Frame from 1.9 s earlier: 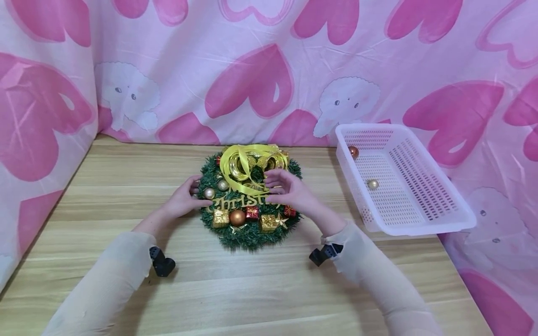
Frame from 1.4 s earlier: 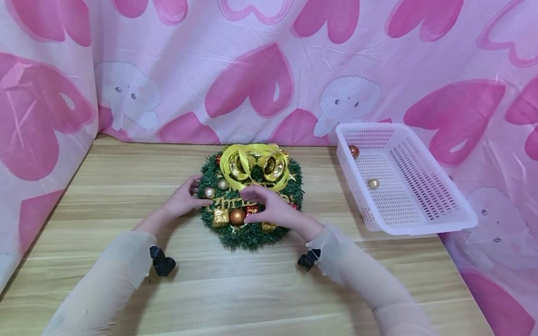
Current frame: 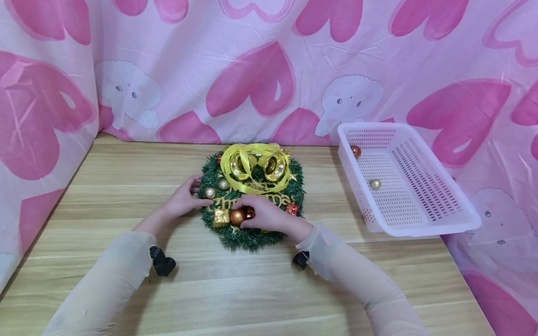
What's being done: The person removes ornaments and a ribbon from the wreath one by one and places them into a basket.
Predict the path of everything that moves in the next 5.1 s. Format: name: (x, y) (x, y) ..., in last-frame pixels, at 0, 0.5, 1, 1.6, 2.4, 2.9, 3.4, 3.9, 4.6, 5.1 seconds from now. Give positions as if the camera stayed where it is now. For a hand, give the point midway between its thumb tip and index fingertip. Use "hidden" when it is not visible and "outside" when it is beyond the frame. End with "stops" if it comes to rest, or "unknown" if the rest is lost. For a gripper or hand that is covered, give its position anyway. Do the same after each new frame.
copper ball ornament: (237, 217) (237, 215) (239, 213) (242, 206) (246, 201) (254, 193) (264, 184) (275, 175) (302, 161) (341, 146)
right hand: (236, 219) (237, 218) (238, 215) (241, 209) (245, 203) (251, 195) (262, 185) (274, 176) (303, 162) (339, 144)

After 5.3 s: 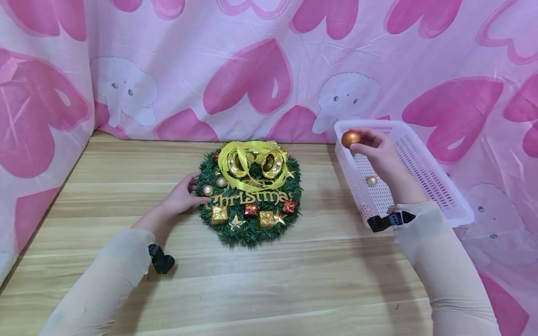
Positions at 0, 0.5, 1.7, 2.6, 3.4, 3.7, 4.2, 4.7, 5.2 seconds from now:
copper ball ornament: (351, 139) (379, 133) (383, 152) (380, 160) hidden hidden hidden hidden hidden
right hand: (350, 137) (379, 130) (382, 154) (381, 159) (379, 161) (378, 156) (349, 139) (310, 139) (275, 147)

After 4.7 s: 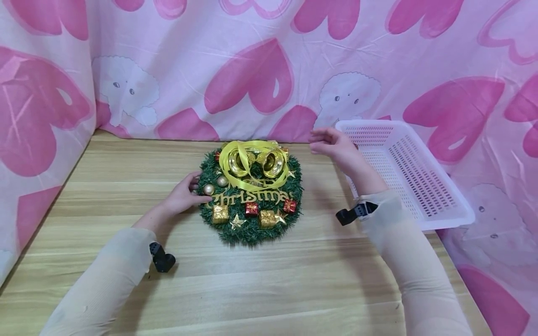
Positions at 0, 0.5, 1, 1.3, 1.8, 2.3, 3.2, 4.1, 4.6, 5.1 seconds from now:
small champagne-gold ball ornament: (208, 189) (208, 189) (208, 189) (208, 189) (208, 189) (208, 189) (208, 190) (208, 185) (213, 177) (227, 167)
right hand: (311, 138) (276, 146) (231, 167) (216, 173) (209, 180) (206, 186) (205, 194) (203, 187) (209, 179) (222, 169)

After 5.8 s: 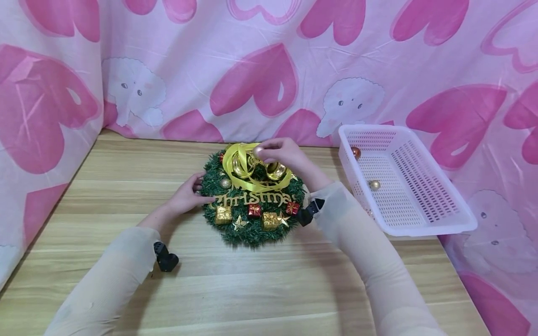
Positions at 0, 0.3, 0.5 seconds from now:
small champagne-gold ball ornament: (259, 151) (273, 146) (285, 143)
right hand: (255, 151) (271, 144) (284, 141)

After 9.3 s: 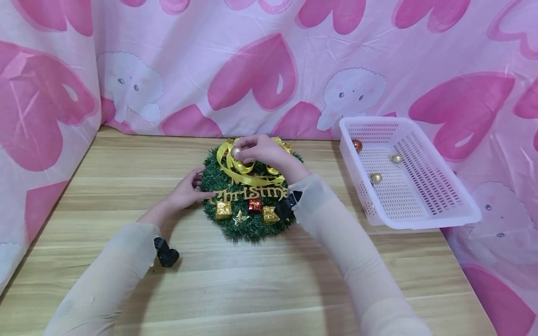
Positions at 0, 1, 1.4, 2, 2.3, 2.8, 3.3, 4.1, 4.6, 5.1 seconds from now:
small gold ball ornament: (236, 152) (271, 139) (294, 133) (318, 134) (330, 133) (349, 131) (363, 131) (381, 141) (384, 145) (381, 147)
right hand: (233, 153) (269, 139) (292, 132) (318, 133) (331, 133) (348, 130) (362, 129) (381, 138) (385, 143) (381, 143)

